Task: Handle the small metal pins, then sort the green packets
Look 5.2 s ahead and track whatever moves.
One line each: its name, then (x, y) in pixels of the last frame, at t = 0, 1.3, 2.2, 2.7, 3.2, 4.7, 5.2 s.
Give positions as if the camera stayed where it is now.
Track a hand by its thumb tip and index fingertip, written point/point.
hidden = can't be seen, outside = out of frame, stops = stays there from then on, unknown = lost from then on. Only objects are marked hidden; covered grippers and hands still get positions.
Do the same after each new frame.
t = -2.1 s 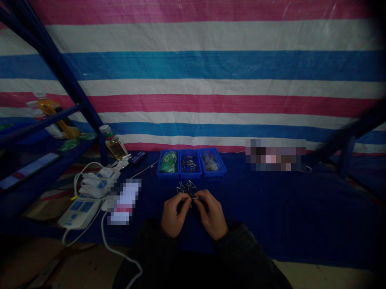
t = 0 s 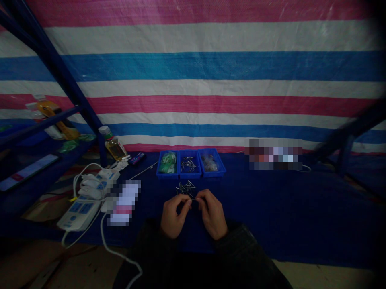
small metal pin: (194, 199) (194, 199) (194, 198) (194, 196) (193, 199) (193, 197) (192, 168)
left hand: (191, 201)/(193, 205) (190, 200)/(192, 205) (189, 200)/(191, 204) (186, 198)/(188, 203) (186, 197)/(188, 198) (188, 199)/(188, 201) (182, 196)/(182, 196)
right hand: (200, 199)/(197, 202) (201, 197)/(198, 204) (202, 196)/(198, 201) (201, 198)/(197, 202) (197, 201)/(195, 208) (202, 197)/(196, 199) (195, 171)/(195, 162)

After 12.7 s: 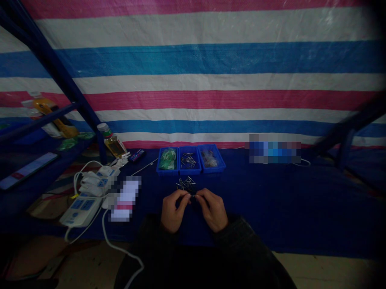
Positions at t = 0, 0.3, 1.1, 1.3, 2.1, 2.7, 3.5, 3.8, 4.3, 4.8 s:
right hand: (198, 195)/(195, 200) (200, 194)/(196, 196) (197, 198)/(193, 198) (198, 198)/(192, 200) (199, 196)/(194, 197) (201, 193)/(197, 196) (196, 196)/(194, 202) (196, 197)/(197, 208) (198, 196)/(194, 200) (200, 196)/(195, 198)

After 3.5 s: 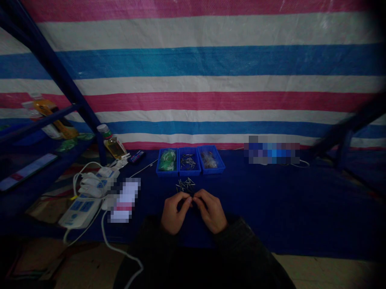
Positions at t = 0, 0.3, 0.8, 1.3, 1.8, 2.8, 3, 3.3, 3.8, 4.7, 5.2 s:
left hand: (191, 199)/(193, 205) (191, 198)/(193, 205) (191, 197)/(192, 204) (189, 197)/(191, 204) (192, 200)/(194, 206) (190, 197)/(189, 211) (192, 198)/(192, 211) (191, 198)/(192, 211) (188, 195)/(190, 208) (184, 193)/(187, 200) (184, 194)/(187, 193)
right hand: (196, 197)/(194, 204) (195, 198)/(197, 210) (198, 197)/(193, 201) (200, 197)/(195, 199) (196, 198)/(196, 208) (199, 198)/(193, 201) (197, 199)/(192, 202) (197, 199)/(192, 202) (203, 193)/(201, 203) (198, 192)/(195, 193) (203, 193)/(198, 195)

